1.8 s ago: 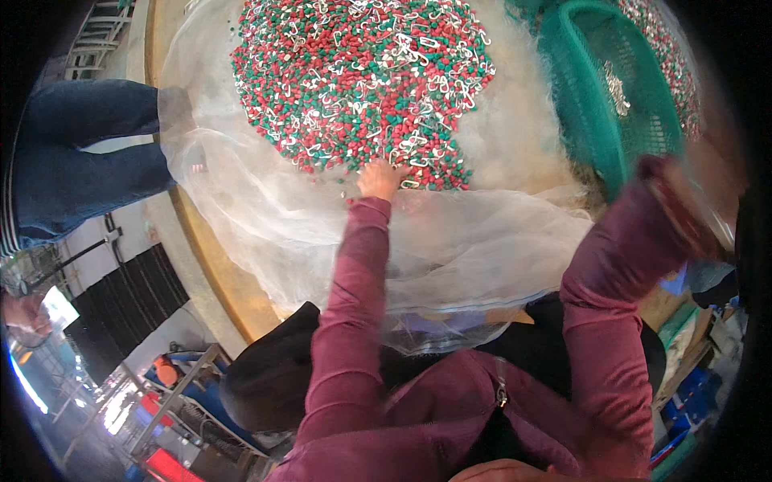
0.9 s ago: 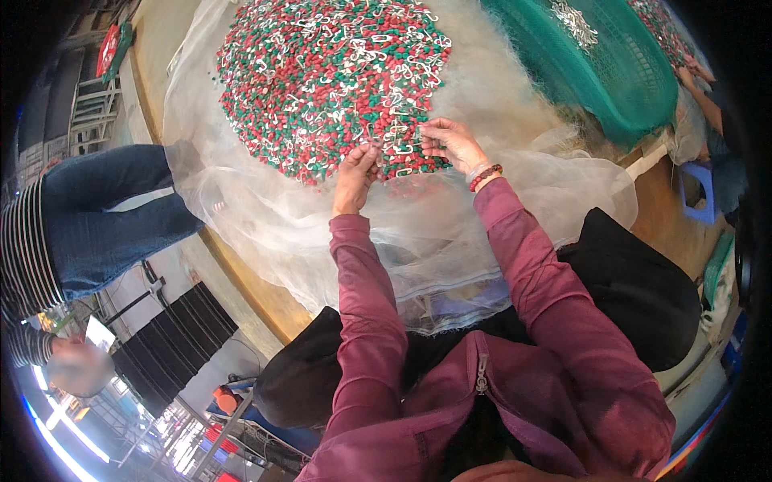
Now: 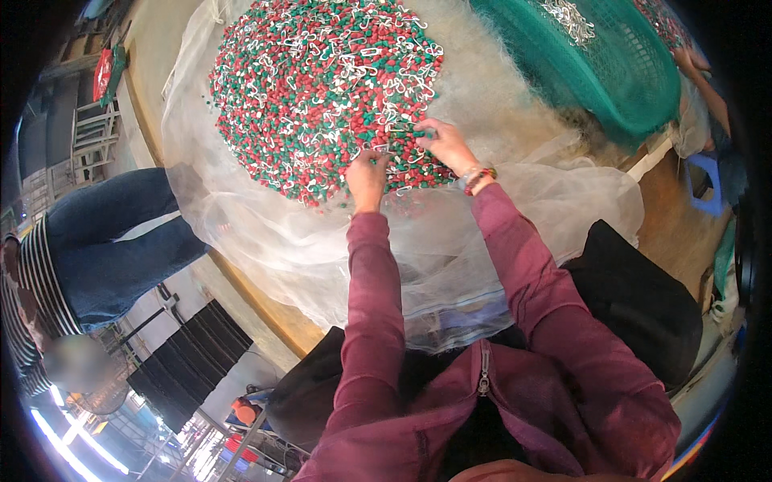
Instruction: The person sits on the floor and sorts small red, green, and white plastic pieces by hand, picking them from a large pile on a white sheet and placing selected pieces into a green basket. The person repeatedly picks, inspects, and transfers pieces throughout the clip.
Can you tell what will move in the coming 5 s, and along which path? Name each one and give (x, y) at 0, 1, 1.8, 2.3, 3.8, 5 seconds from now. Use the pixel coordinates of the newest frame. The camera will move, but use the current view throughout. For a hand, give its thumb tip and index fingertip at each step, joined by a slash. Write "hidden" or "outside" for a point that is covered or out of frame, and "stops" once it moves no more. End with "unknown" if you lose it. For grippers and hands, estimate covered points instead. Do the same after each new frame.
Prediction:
bunch of silvery-white hooks: hidden (321, 194) (323, 186) (324, 181) hidden (336, 186)
left hand: (388, 157)/(378, 158) (302, 183)/(315, 179) (367, 175)/(367, 178) (300, 162)/(318, 169) (407, 184)/(398, 183) (327, 168)/(334, 159)
right hand: (415, 138)/(416, 125) (404, 168)/(401, 160) (416, 154)/(421, 149) (429, 133)/(424, 129) (456, 180)/(463, 169) (421, 146)/(429, 141)

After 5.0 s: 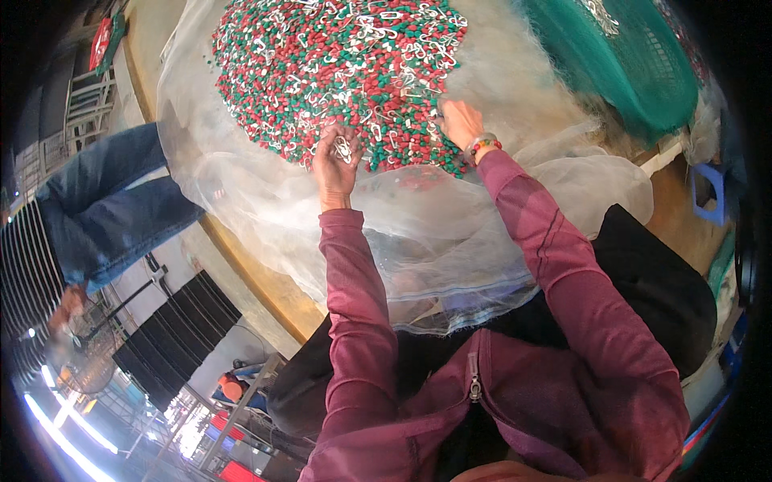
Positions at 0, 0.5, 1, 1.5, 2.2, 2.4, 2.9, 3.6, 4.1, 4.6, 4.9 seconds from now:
bunch of silvery-white hooks: (344, 148) (369, 147) (398, 146) (429, 146) hidden hidden hidden hidden hidden hidden hidden
left hand: (337, 128)/(344, 120) (402, 142)/(388, 143) (369, 136)/(369, 148) (425, 121)/(423, 118) (379, 138)/(367, 131) (363, 131)/(362, 133) (383, 138)/(374, 134) (339, 117)/(351, 115) (423, 115)/(417, 111) (386, 116)/(385, 128) (395, 117)/(398, 127)
right hand: (436, 116)/(444, 111) (444, 118)/(444, 115) (449, 116)/(456, 122) (432, 118)/(412, 121) (503, 76)/(492, 70) (466, 70)/(452, 69) (427, 88)/(427, 81) (439, 108)/(437, 112) (437, 96)/(430, 96) (425, 95)/(421, 100) (431, 98)/(425, 100)

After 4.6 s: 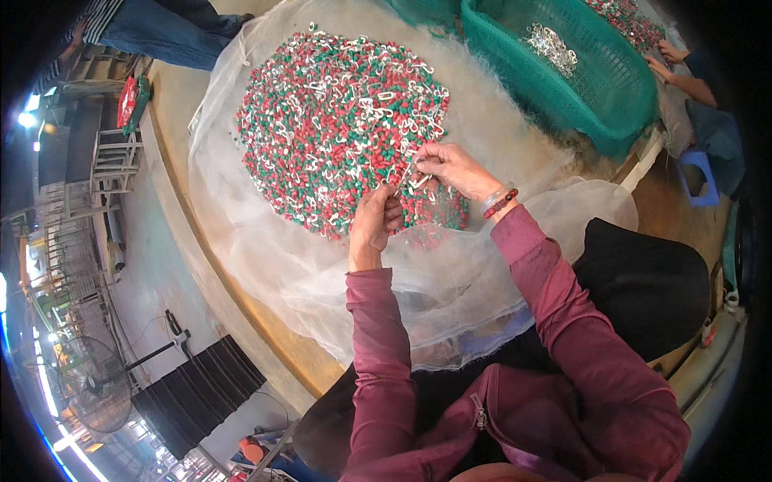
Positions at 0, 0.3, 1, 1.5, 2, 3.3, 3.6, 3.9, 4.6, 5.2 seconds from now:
bunch of silvery-white hooks: (420, 178) (426, 176) (412, 187) (478, 161) (467, 169) hidden hidden hidden hidden hidden
left hand: (389, 184)/(389, 195) (396, 185)/(400, 193) (388, 179)/(395, 186) (384, 189)/(382, 186) (416, 193)/(412, 188) (440, 256)/(442, 251) (388, 194)/(384, 180) (421, 224)/(417, 210) (423, 220)/(412, 215) (401, 203)/(388, 189)
right hand: (417, 164)/(416, 168) (422, 165)/(419, 168) (413, 177)/(408, 179) (473, 142)/(462, 153) (470, 160)/(454, 152) (435, 206)/(428, 183) (443, 171)/(438, 152) (446, 206)/(444, 191) (412, 179)/(405, 169) (430, 178)/(431, 176)

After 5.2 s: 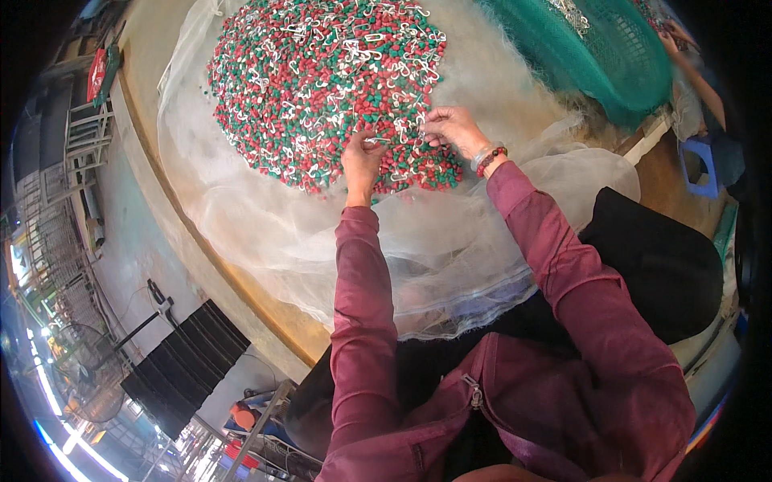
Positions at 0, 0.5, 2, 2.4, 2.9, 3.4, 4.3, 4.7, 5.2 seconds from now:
bunch of silvery-white hooks: hidden hidden (390, 132) (393, 139) (387, 137) (399, 146) (430, 125) (455, 116) hidden
left hand: (388, 153)/(373, 137) (406, 128)/(413, 124) (379, 132)/(372, 131) (385, 134)/(378, 131) (353, 128)/(354, 123) (349, 130)/(347, 123) (385, 144)/(384, 127) (380, 138)/(371, 132) (396, 171)/(380, 162)
right hand: (423, 126)/(424, 124) (421, 114)/(419, 110) (390, 122)/(386, 126) (385, 121)/(372, 122) (400, 105)/(380, 122) (382, 131)/(378, 135) (425, 102)/(406, 108) (445, 92)/(428, 98) (386, 146)/(395, 142)

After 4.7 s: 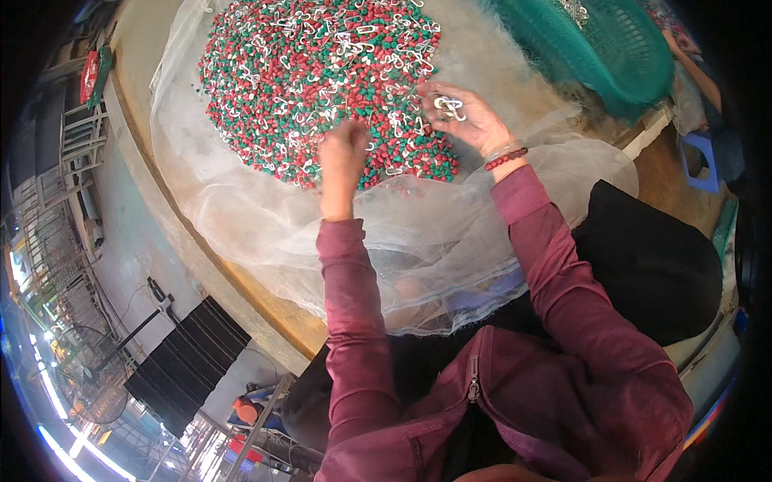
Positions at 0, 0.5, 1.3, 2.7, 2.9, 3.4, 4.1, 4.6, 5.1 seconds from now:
bunch of silvery-white hooks: (450, 108) hidden hidden (436, 125) (417, 135) (426, 114) (438, 101) (446, 78) (414, 101)
left hand: (373, 133)/(364, 127) (391, 165)/(375, 155) (414, 159)/(414, 137) (380, 130)/(366, 109) (386, 133)/(368, 106) (390, 138)/(375, 109) (381, 131)/(379, 118) (386, 120)/(394, 120) (387, 128)/(391, 119)
right hand: (439, 85)/(422, 91) (380, 139)/(389, 135) (430, 136)/(430, 115) (422, 104)/(409, 114) (405, 115)/(396, 120) (409, 110)/(404, 101) (419, 103)/(412, 86) (422, 89)/(418, 80) (413, 113)/(400, 106)

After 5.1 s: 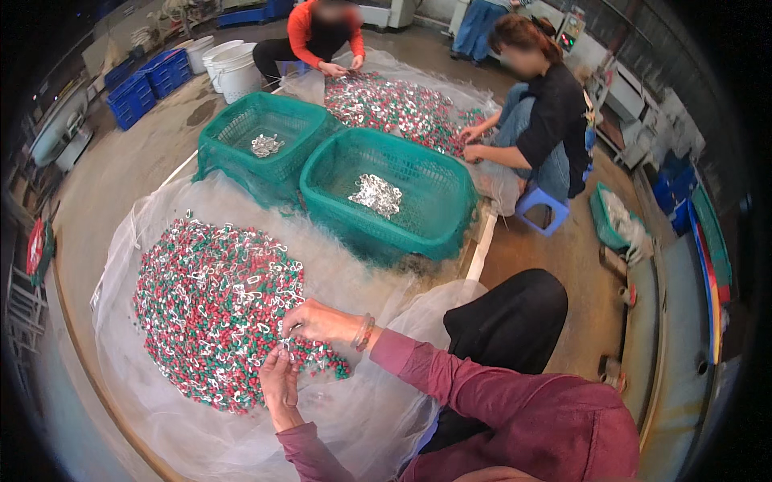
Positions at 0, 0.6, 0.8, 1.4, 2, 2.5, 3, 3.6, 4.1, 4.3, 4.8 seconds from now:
bunch of silvery-white hooks: (293, 329) (304, 324) (301, 336) (293, 321) (292, 330) (296, 332) (323, 309) hidden hidden hidden hidden
small bunch of silvery-white hooks: hidden hidden hidden hidden hidden hidden hidden (291, 353) (260, 372) (244, 388) (295, 342)
left hand: (284, 352)/(285, 345) (288, 348)/(292, 345) (292, 353)/(294, 351) (274, 347)/(286, 347) (267, 352)/(272, 348) (247, 362)/(251, 352) (290, 340)/(281, 341) (295, 358)/(290, 352) (252, 368)/(252, 361) (225, 382)/(235, 377) (270, 352)/(259, 356)
right hand: (295, 337)/(286, 334) (302, 335)/(294, 336) (302, 345)/(294, 347) (281, 334)/(278, 334) (280, 345)/(276, 345) (285, 340)/(279, 340) (313, 289)/(305, 295) (395, 173)/(402, 160) (329, 360)/(315, 357) (319, 360)/(317, 356) (291, 330)/(288, 331)

